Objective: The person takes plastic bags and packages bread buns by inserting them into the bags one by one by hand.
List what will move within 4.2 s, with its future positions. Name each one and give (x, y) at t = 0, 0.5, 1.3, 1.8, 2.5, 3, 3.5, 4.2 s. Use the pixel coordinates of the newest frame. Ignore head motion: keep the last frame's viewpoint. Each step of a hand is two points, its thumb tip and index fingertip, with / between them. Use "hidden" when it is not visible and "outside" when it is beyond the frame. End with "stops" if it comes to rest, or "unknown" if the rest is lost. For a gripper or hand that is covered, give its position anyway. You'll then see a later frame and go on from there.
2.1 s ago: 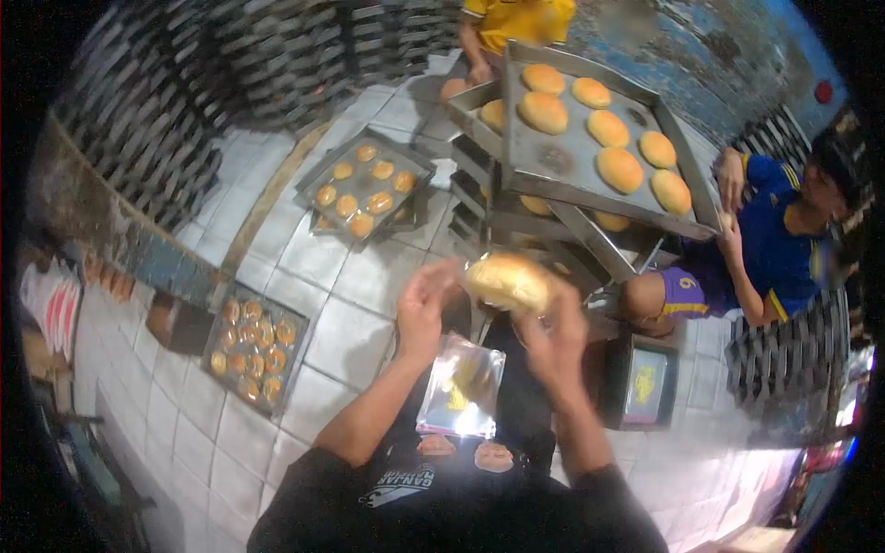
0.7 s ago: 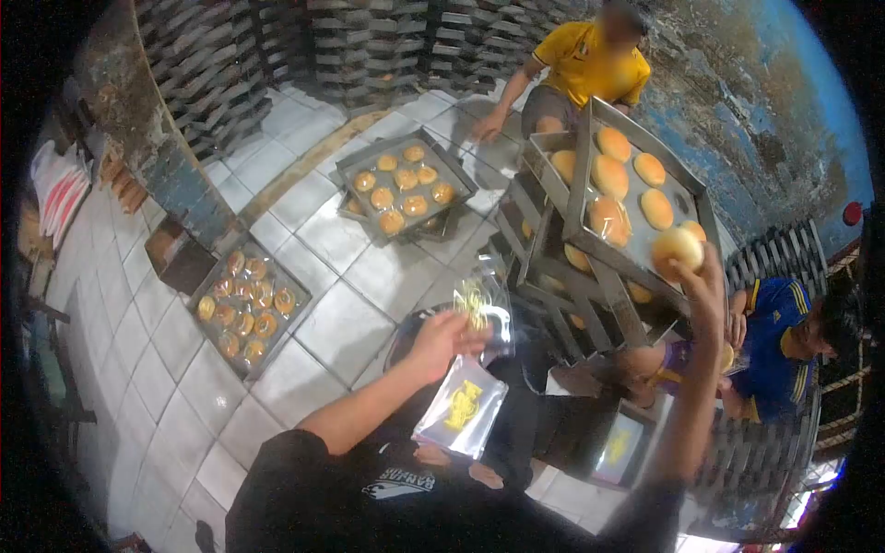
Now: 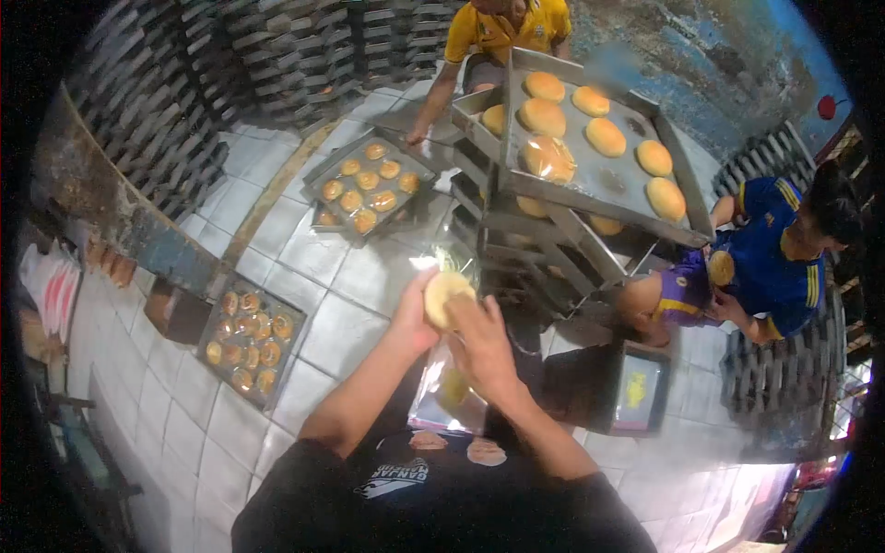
round golden bun: (448, 297) (449, 261) (407, 266) (450, 308) (447, 291) (576, 223) (609, 179) (609, 179)
clear printed plastic bag: (449, 265) (450, 259) (411, 272) (451, 312) (448, 291) (577, 223) (609, 179) (609, 179)
clear printed plastic bag: hidden hidden hidden hidden hidden hidden (462, 374) (430, 299)
left hand: (438, 269)/(462, 272) (423, 253)/(451, 247) (371, 253)/(404, 243) (418, 283)/(454, 284) (403, 281)/(404, 295) (448, 243)/(468, 232) (446, 371)/(459, 361) (425, 315)/(434, 324)
right hand: (458, 340)/(452, 305) (464, 303)/(453, 272) (439, 390)/(449, 385) (460, 325)/(468, 305) (479, 285)/(478, 302) (593, 265)/(589, 268) (489, 375)/(496, 355) (559, 90)/(574, 103)

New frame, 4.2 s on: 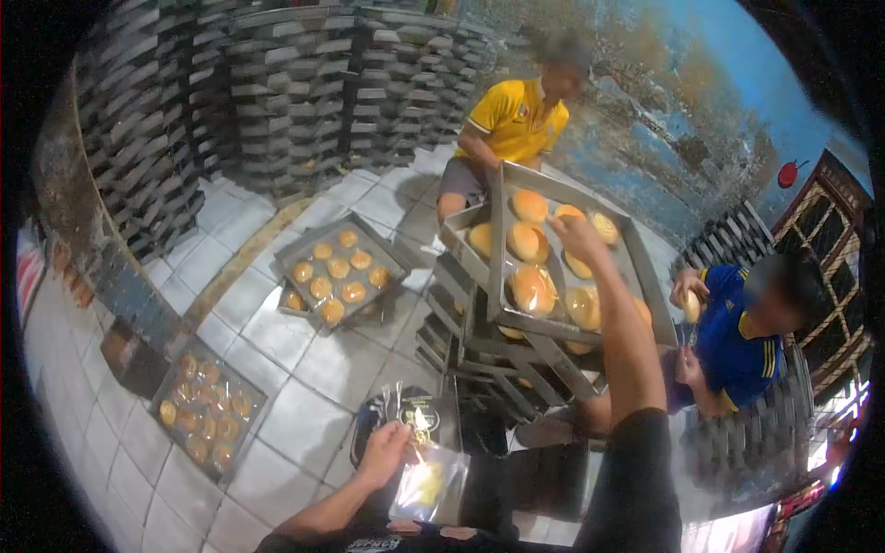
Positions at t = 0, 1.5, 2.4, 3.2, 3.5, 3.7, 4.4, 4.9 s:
round golden bun: (527, 242) (420, 381) (393, 379) (424, 415) (431, 419) (425, 403) (552, 261) (545, 235)
clear printed plastic bag: (411, 413) (414, 371) (392, 380) (425, 408) (434, 407) (429, 399) (551, 260) (545, 235)
left hand: (406, 428)/(413, 436) (416, 380)/(426, 372) (370, 373)/(399, 371) (406, 383)/(411, 391) (403, 378)/(410, 388) (386, 397)/(390, 406) (453, 433)/(447, 410) (437, 484)/(442, 478)
right hand: (548, 219)/(559, 229) (438, 425)/(432, 397) (443, 510)/(458, 500) (447, 401)/(450, 406) (460, 392)/(464, 400) (462, 404)/(460, 419) (591, 334)/(623, 306) (493, 479)/(490, 468)

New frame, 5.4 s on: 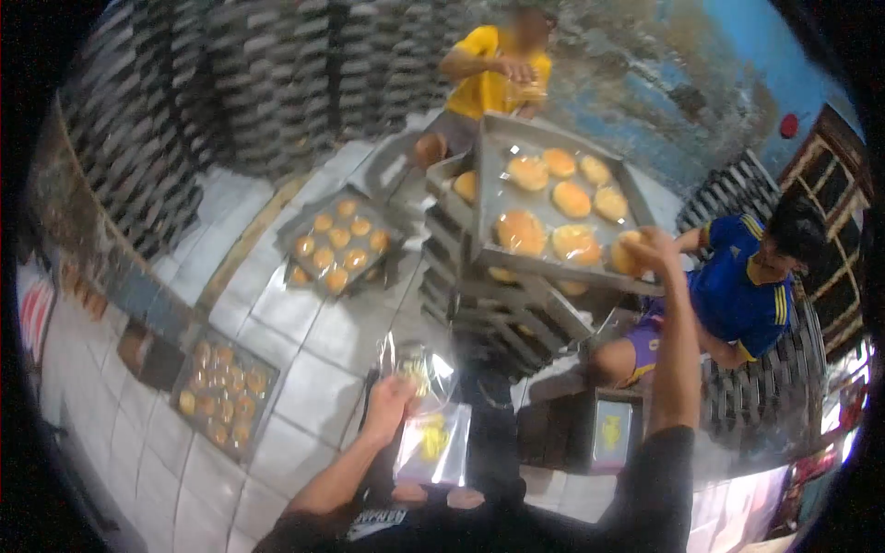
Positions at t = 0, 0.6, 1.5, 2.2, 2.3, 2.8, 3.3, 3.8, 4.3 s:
round golden bun: (629, 253) (450, 390) (418, 332) (405, 337) (381, 333) (425, 372) (416, 364) (582, 290) (619, 221)
clear printed plastic bag: (418, 371) (420, 327) (418, 329) (405, 339) (385, 337) (426, 368) (418, 363) (582, 290) (619, 221)
left hand: (414, 384)/(414, 390) (418, 319)/(421, 323) (390, 327)/(419, 321) (372, 325)/(404, 320) (351, 324)/(381, 317) (402, 344)/(410, 341) (376, 365)/(382, 373) (435, 351)/(431, 329) (446, 435)/(452, 420)
right hand: (625, 237)/(638, 244) (456, 409)/(459, 385) (432, 368)/(422, 350) (414, 449)/(435, 443) (426, 451)/(435, 442) (440, 350)/(441, 345) (442, 372)/(446, 387) (586, 315)/(621, 287) (484, 433)/(486, 418)

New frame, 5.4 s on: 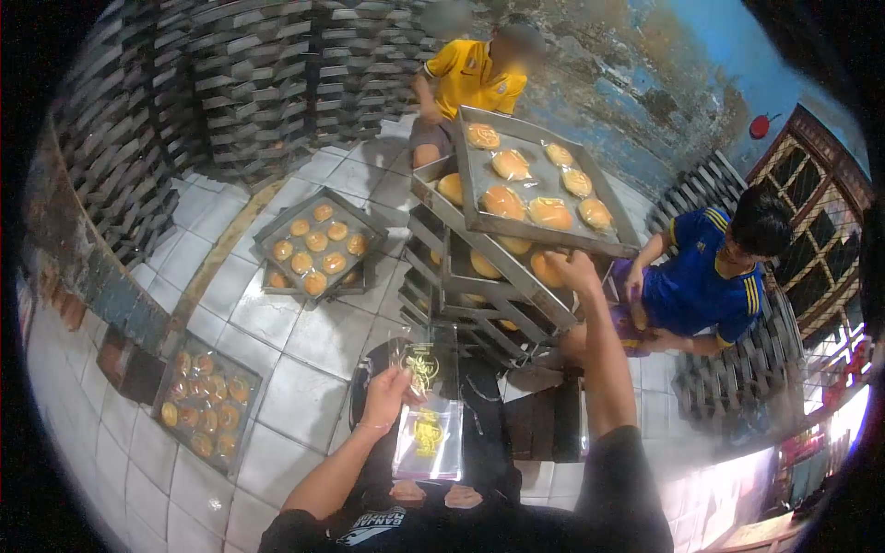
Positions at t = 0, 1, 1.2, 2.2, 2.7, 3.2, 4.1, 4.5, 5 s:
round golden bun: (549, 268) (463, 368) (414, 361) (382, 336) (399, 341) (408, 375) (427, 373) (561, 271) (555, 274)
clear printed plastic bag: (422, 368) (438, 331) (406, 333) (381, 339) (399, 346) (406, 371) (424, 375) (559, 271) (556, 275)
left hand: (409, 372)/(413, 381) (438, 332)/(456, 338) (405, 333)/(428, 337) (349, 328)/(381, 316) (369, 329)/(397, 320) (386, 347)/(408, 345) (395, 366)/(401, 371) (433, 403)/(437, 379) (433, 416)/(435, 413)
right hand: (549, 253)/(561, 260) (477, 379)/(481, 367) (430, 401)/(430, 371) (419, 394)/(425, 388) (414, 388)/(418, 389) (433, 391)/(433, 374) (444, 390)/(445, 381) (585, 314)/(612, 288) (497, 385)/(497, 373)

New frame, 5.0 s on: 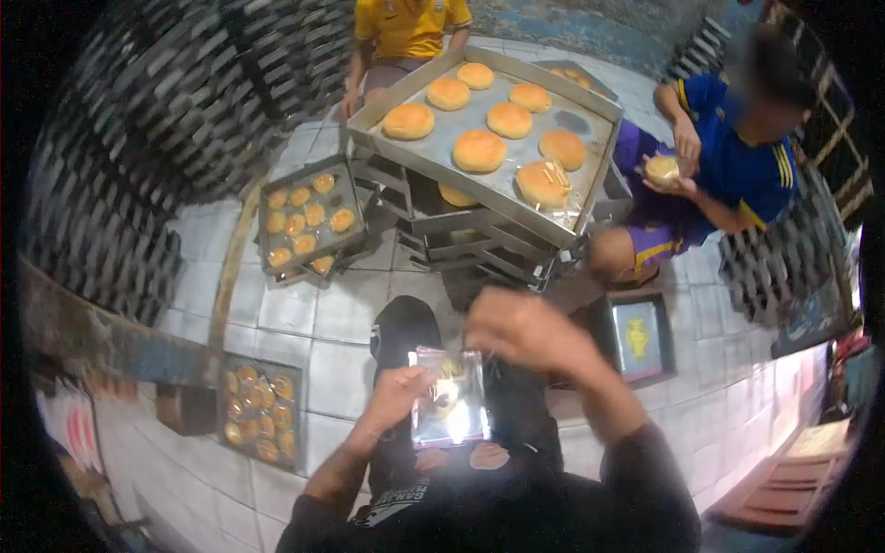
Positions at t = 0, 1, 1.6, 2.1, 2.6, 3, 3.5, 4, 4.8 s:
round golden bun: (478, 151) (406, 316) (435, 310) (386, 326) (382, 291) (381, 319) (418, 349) (418, 334) (477, 153)
clear printed plastic bag: (447, 384) (378, 283) (397, 280) (375, 300) (387, 293) (390, 320) (421, 340) (421, 336) (477, 153)
left hand: (433, 381)/(438, 376) (354, 289)/(364, 289) (372, 286)/(398, 281) (358, 313)/(381, 305) (341, 301)/(379, 282) (336, 321)/(369, 304) (372, 314)/(385, 315) (377, 346)/(383, 350) (387, 346)/(370, 309)
right hand: (477, 344)/(475, 328) (402, 344)/(399, 303) (446, 327)/(431, 317) (401, 367)/(376, 336) (390, 355)/(381, 348) (403, 357)/(403, 343) (404, 319)/(412, 321) (434, 343)/(432, 356) (428, 325)/(429, 305)

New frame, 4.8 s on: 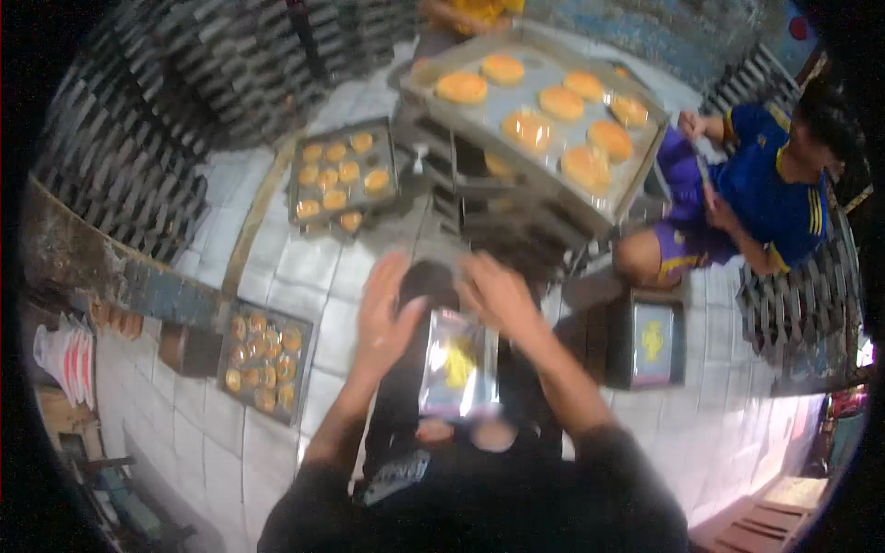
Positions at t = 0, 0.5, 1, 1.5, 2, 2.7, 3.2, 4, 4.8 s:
round golden bun: (460, 88) (460, 88) (460, 88) (460, 88) (426, 77) (440, 276) (418, 242) (403, 262) (424, 296)
clear printed plastic bag: (459, 364) (459, 364) (444, 355) (407, 277) (391, 264) (428, 255) (415, 242) (402, 267) (419, 288)
left hand: (415, 302)/(404, 262) (444, 339)/(441, 312) (428, 356)/(445, 339) (400, 290)/(410, 299) (385, 277)/(400, 283) (413, 256)/(437, 256) (405, 248)/(427, 238) (369, 255)/(402, 240) (384, 263)/(399, 271)
right hand: (459, 287)/(462, 268) (510, 322)/(511, 298) (493, 355)/(482, 319) (459, 61)/(470, 74) (423, 92)/(435, 71) (451, 299)/(440, 272) (434, 282)/(415, 250) (430, 393)/(441, 379) (442, 251)/(445, 269)

